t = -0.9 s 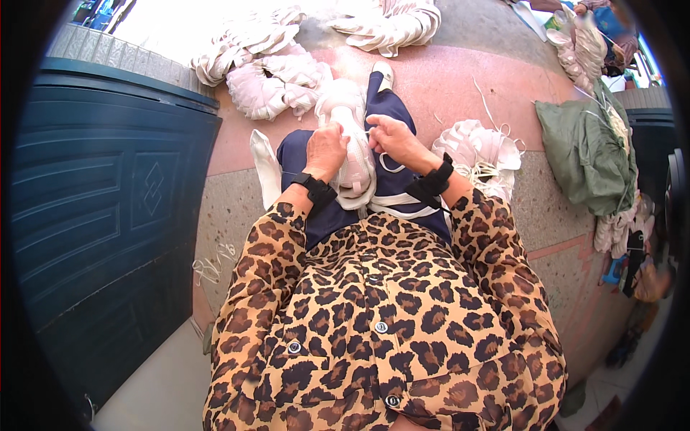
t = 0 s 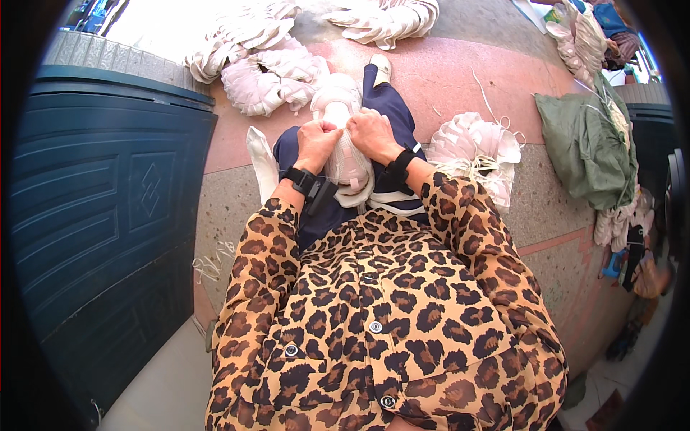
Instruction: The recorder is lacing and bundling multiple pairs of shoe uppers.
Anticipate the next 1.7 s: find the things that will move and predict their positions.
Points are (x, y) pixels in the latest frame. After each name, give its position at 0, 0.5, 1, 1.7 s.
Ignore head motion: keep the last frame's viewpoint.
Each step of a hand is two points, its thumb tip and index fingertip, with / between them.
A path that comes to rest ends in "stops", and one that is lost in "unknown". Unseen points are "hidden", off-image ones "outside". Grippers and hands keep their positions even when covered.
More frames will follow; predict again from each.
long white fabric strap: (344, 129) (335, 129) (338, 125) (330, 139)
left hand: (342, 131)/(335, 132) (336, 139)/(331, 133) (323, 135)/(321, 131) (89, 283)/(91, 281)
right hand: (352, 126)/(352, 128) (351, 129)/(346, 127) (347, 129)/(349, 123) (589, 111)/(586, 101)

